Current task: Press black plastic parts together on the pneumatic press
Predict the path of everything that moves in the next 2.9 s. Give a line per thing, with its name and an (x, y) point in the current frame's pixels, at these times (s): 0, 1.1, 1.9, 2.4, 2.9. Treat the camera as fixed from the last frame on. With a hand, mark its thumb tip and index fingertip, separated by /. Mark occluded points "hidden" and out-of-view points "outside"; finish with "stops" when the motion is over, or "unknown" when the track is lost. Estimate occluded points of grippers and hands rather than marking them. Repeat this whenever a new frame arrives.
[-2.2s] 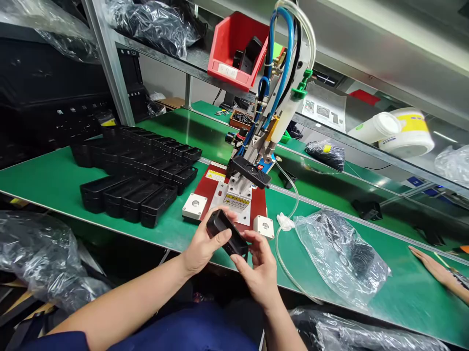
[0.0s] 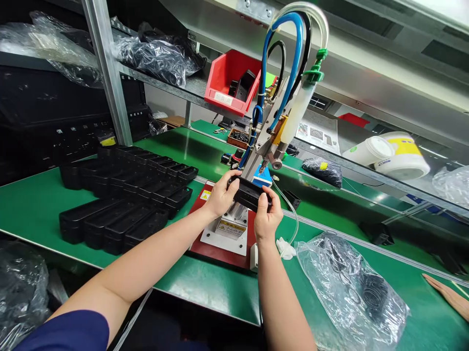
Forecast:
black plastic box housing: (248, 195) (249, 195) (249, 195) (251, 218) (243, 252)
flat black plastic cover: hidden hidden hidden (247, 226) (239, 260)
left hand: (239, 180)/(241, 175) (239, 174)/(243, 181) (236, 179)/(242, 183) (244, 198)/(250, 193) (248, 279)/(244, 225)
right hand: (264, 196)/(262, 189) (270, 190)/(261, 190) (270, 195)/(260, 191) (286, 217)/(271, 205) (267, 251)/(256, 238)

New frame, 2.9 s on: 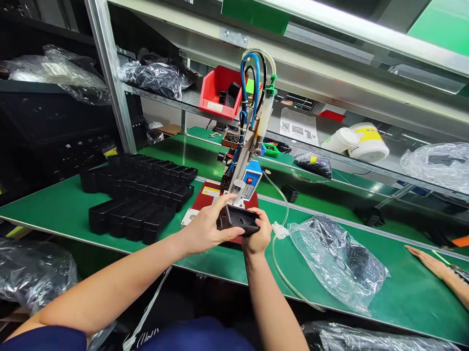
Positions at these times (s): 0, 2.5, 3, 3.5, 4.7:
flat black plastic cover: hidden hidden hidden (140, 232) (243, 182)
left hand: (242, 230)/(237, 198) outside (11, 337)/outside (130, 228)/(136, 220) (230, 167)/(234, 173)

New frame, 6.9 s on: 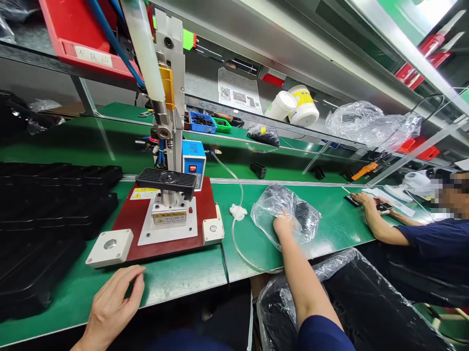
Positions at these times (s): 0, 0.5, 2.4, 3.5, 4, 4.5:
right hand: (275, 215)/(278, 215) (269, 219)/(269, 222) (243, 251)/(249, 239) unknown

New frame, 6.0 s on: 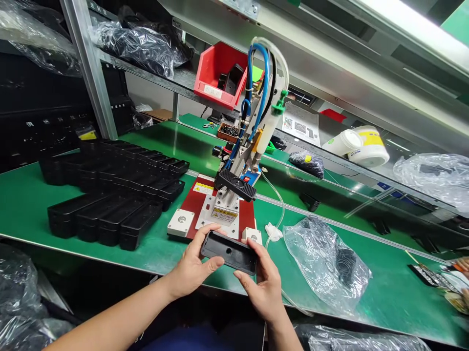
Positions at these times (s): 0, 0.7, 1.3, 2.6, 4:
flat black plastic cover: (236, 184) (236, 184) hidden hidden (220, 232)
black plastic box housing: (229, 253) (241, 181) (239, 182) (238, 181) (229, 247)
left hand: (220, 254)/(218, 227) (231, 165)/(233, 165) (227, 167)/(233, 169) (230, 167)/(237, 171) (207, 251)/(207, 218)
right hand: (238, 269)/(249, 240) (245, 185)/(251, 175) (255, 184)/(250, 177) (251, 180)/(245, 174) (257, 246)/(251, 224)

